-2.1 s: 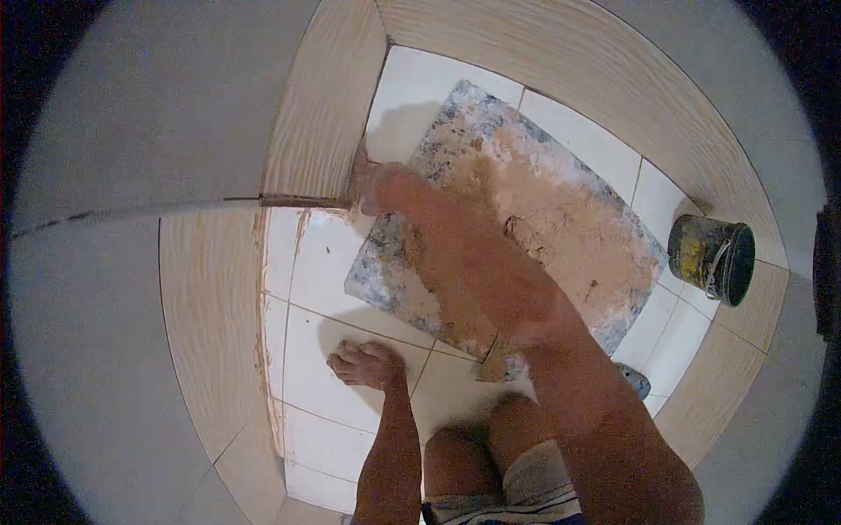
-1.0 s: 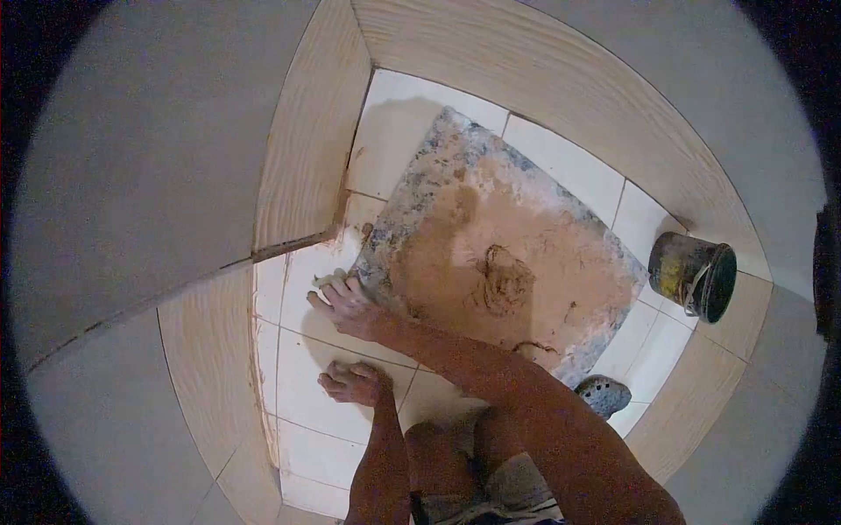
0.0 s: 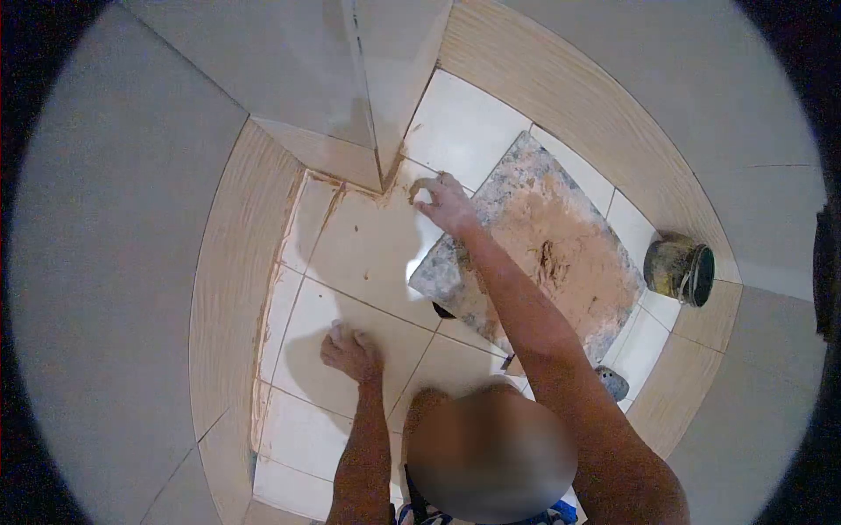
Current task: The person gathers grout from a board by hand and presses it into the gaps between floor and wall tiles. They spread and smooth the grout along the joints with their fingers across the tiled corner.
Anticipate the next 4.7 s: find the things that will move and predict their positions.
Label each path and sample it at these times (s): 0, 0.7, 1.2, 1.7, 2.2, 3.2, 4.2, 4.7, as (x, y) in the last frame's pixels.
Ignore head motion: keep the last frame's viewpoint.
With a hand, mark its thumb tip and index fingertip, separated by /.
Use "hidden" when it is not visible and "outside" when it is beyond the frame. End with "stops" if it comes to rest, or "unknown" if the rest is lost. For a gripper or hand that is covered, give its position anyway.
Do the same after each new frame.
left hand: (356, 334)/(338, 327) (351, 343)/(340, 332) (351, 342)/(338, 332) (353, 341)/(341, 331) (349, 342)/(337, 335) (350, 345)/(339, 335) (313, 337)/(299, 328) (314, 338)/(299, 327)
right hand: (420, 208)/(420, 188) (410, 204)/(418, 194) (407, 207)/(414, 199) (408, 198)/(419, 194) (407, 199)/(419, 193) (412, 200)/(420, 194) (425, 188)/(424, 181) (487, 154)/(486, 152)

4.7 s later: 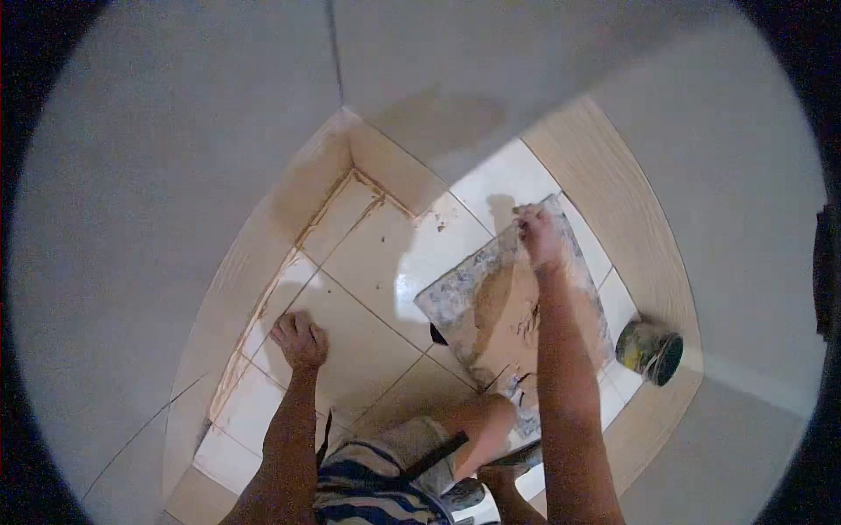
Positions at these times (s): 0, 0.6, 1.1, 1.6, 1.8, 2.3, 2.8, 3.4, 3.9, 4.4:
left hand: (314, 328)/(303, 314) (313, 325)/(298, 314) (317, 334)/(304, 319) (313, 337)/(301, 327) (305, 337)/(295, 327) (267, 291)/(259, 273) (545, 438)/(555, 423) (467, 419)/(474, 404) (477, 429)/(488, 417) (468, 440)/(473, 422)
right hand: (524, 213)/(523, 211) (652, 427)/(650, 421) (661, 472)/(660, 470) (697, 453)/(687, 456) (702, 374)/(703, 364) (567, 361)/(570, 352) (532, 344)/(535, 346) (474, 171)/(478, 170) (445, 184)/(468, 161) (453, 188)/(463, 167)

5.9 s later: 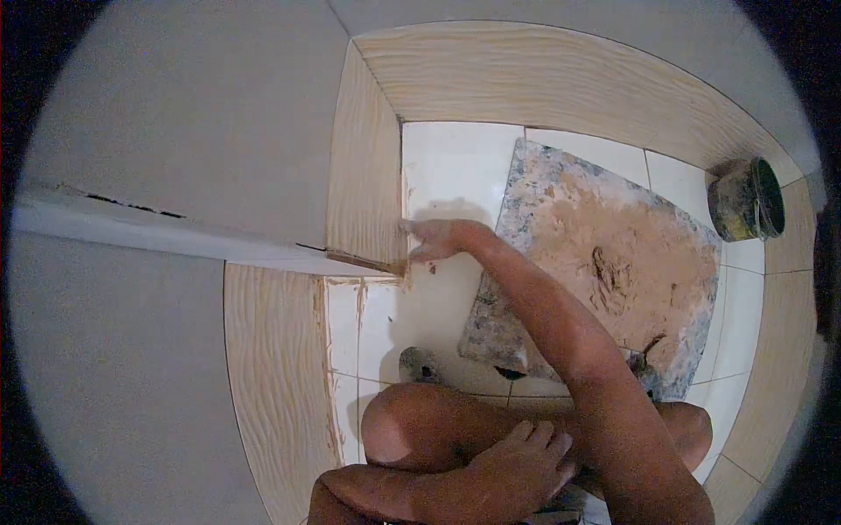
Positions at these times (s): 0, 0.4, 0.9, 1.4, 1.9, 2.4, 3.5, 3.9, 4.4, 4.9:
left hand: (554, 495)/(562, 467) (510, 515)/(534, 475) (538, 484)/(544, 460) (547, 468)/(542, 442) (542, 481)/(549, 460) (533, 490)/(545, 463) (541, 490)/(548, 463) (543, 472)/(540, 455) (540, 476)/(548, 454) (539, 461)/(543, 445)
right hand: (410, 254)/(413, 234) (406, 214)/(396, 222) (418, 241)/(431, 202) (420, 228)/(418, 197) (428, 246)/(413, 215) (401, 190)/(405, 163) (401, 249)/(397, 195) (408, 227)/(400, 221) (502, 255)/(482, 240) (510, 295)/(499, 246)

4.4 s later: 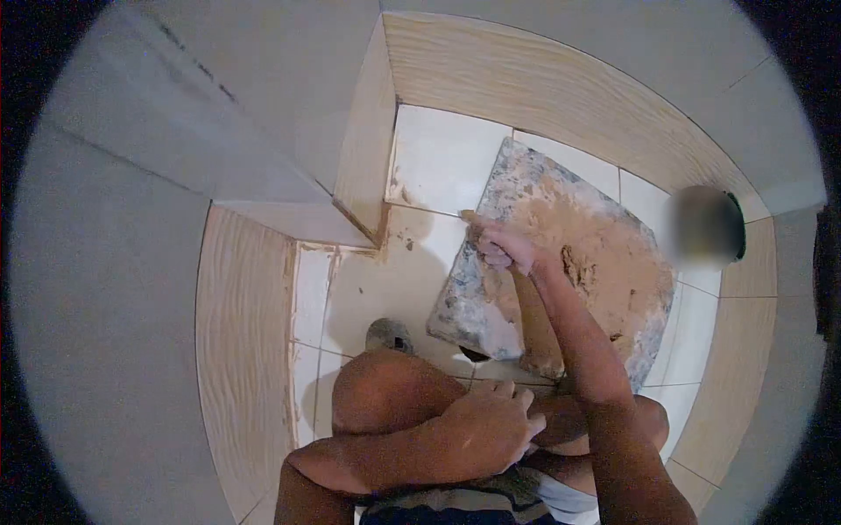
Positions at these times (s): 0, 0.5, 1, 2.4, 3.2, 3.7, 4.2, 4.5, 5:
left hand: (522, 445)/(527, 424) (518, 432)/(520, 417) (513, 433)/(516, 408) (512, 419)/(511, 405) (527, 465)/(523, 450) (524, 472)/(527, 452) (526, 433)/(526, 418) (519, 456)/(518, 445) (528, 437)/(517, 428)
right hand: (483, 237)/(463, 223) (484, 278)/(479, 231) (470, 293)/(467, 282) (481, 266)/(475, 234) (552, 316)/(571, 273) (523, 307)/(522, 292) (384, 194)/(390, 168) (384, 259)/(382, 234) (401, 227)/(396, 186)

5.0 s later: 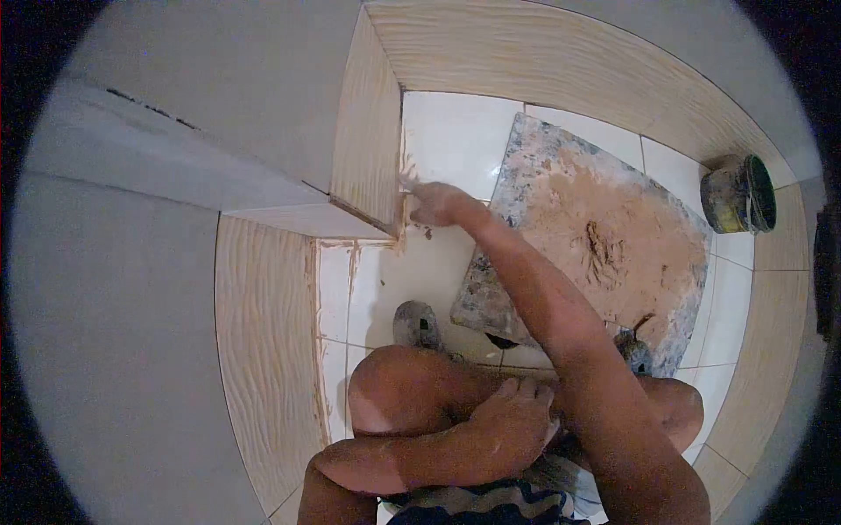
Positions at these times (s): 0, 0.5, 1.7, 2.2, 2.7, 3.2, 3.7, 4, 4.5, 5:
left hand: (549, 430)/(539, 420) (549, 431)/(544, 416) (538, 427)/(537, 412) (539, 426)/(536, 409) (541, 427)/(541, 412) (541, 428)/(537, 412) (541, 430)/(547, 404) (543, 424)/(544, 398) (549, 424)/(553, 395) (554, 420)/(552, 394)
right hand: (417, 215)/(408, 174) (434, 219)/(416, 183) (426, 227)/(408, 191) (417, 229)/(403, 188) (418, 228)/(408, 192) (434, 249)/(435, 231) (428, 242)/(430, 235) (397, 237)/(400, 229) (397, 269)/(407, 230) (392, 257)/(404, 223)

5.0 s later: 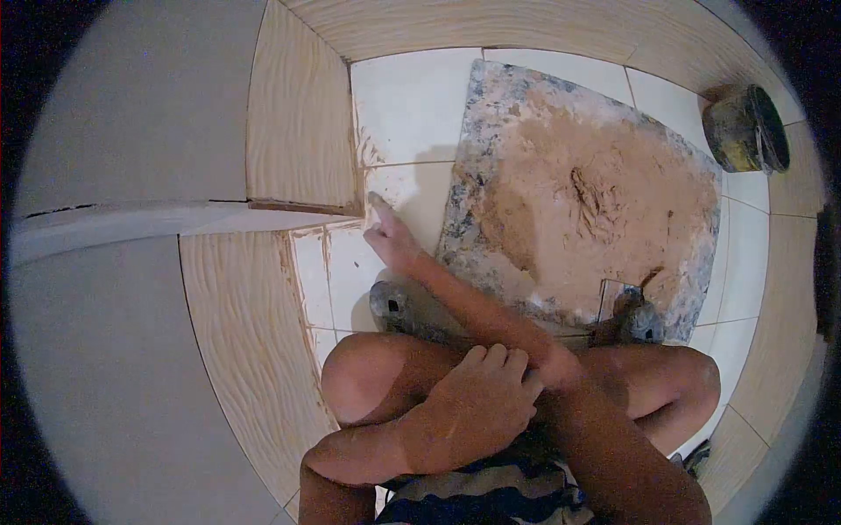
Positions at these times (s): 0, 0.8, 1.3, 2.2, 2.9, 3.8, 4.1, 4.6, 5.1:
left hand: (530, 411)/(529, 380) (540, 404)/(533, 379) (552, 409)/(544, 387) (551, 406)/(541, 384) (563, 405)/(553, 387) (539, 383)/(532, 359) (548, 449)/(541, 425) (509, 420)/(487, 411) (526, 419)/(506, 404)
right hand: (359, 238)/(369, 199) (336, 251)/(368, 203) (330, 265)/(350, 209) (354, 247)/(373, 203) (322, 271)/(335, 206) (599, 240)/(612, 199) (409, 255)/(412, 211) (355, 257)/(369, 215) (372, 218)/(372, 205)

